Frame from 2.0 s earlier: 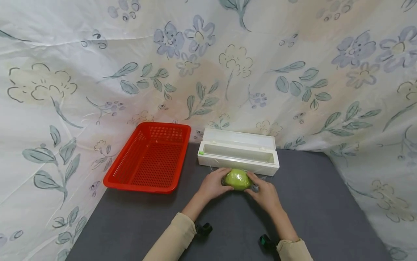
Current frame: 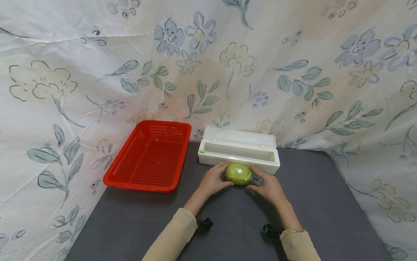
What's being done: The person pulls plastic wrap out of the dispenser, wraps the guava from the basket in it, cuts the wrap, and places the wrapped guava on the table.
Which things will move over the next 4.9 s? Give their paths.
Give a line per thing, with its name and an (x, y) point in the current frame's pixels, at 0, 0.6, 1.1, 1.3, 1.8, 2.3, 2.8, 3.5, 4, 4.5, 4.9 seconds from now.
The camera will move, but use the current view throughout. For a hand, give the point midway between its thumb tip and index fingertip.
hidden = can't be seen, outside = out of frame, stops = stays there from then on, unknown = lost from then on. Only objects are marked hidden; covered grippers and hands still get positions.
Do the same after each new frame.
left hand: (233, 173) (232, 172) (216, 160) (210, 156) (202, 154) stops
right hand: (251, 177) (249, 177) (251, 173) (250, 171) (244, 164) (228, 156) (211, 153) (205, 151) stops

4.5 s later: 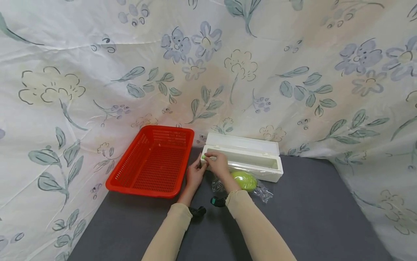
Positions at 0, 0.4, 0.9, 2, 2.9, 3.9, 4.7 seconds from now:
small green slide cutter: (203, 157) (204, 157) (207, 158) (211, 159) (216, 159) (228, 161) (238, 163)
right hand: (205, 157) (206, 157) (209, 157) (213, 158) (219, 159) (232, 161) (241, 163)

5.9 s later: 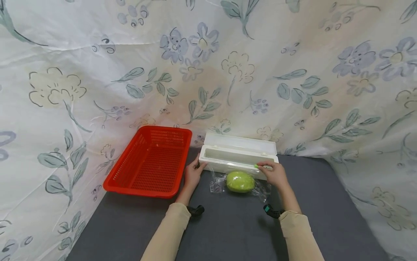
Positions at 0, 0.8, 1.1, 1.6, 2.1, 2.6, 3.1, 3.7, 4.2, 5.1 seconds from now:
small green slide cutter: (256, 165) (259, 168) (262, 169) (270, 170) (272, 170) (273, 171) (276, 171) stops
left hand: (204, 157) (204, 159) (203, 158) (204, 158) (204, 158) (204, 158) (204, 158) (200, 161) (203, 166) (209, 166)
right hand: (260, 166) (263, 168) (267, 169) (275, 170) (276, 171) (279, 171) (282, 171) (284, 172) (284, 179) (274, 178)

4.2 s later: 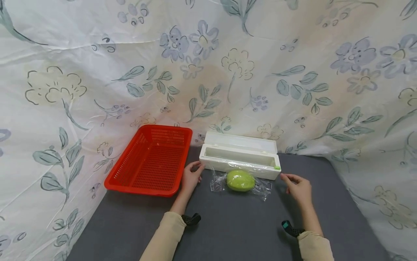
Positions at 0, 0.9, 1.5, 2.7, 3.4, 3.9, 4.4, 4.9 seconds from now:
left hand: (204, 164) (210, 164) (211, 164) (212, 158) (211, 161) (209, 161) stops
right hand: (284, 175) (275, 174) (271, 174) (272, 169) (272, 171) (275, 172) stops

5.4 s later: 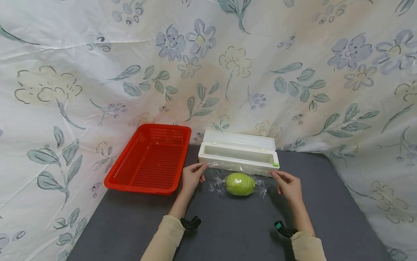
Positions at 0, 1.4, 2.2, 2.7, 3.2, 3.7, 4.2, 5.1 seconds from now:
clear plastic wrap sheet: (240, 180) (240, 184) (239, 188) stops
left hand: (209, 164) (207, 178) (207, 185) (208, 187) (210, 189) (208, 185) (222, 184) (232, 189)
right hand: (274, 173) (277, 187) (272, 191) (269, 193) (267, 194) (275, 183) (256, 187) (250, 190)

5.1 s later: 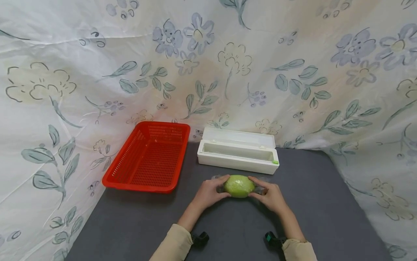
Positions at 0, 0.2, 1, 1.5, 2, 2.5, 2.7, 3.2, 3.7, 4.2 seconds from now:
clear plastic wrap sheet: (238, 186) (238, 187) (236, 188) (237, 188) (237, 187) (239, 189) (237, 191) (233, 192) (230, 188) (232, 185)

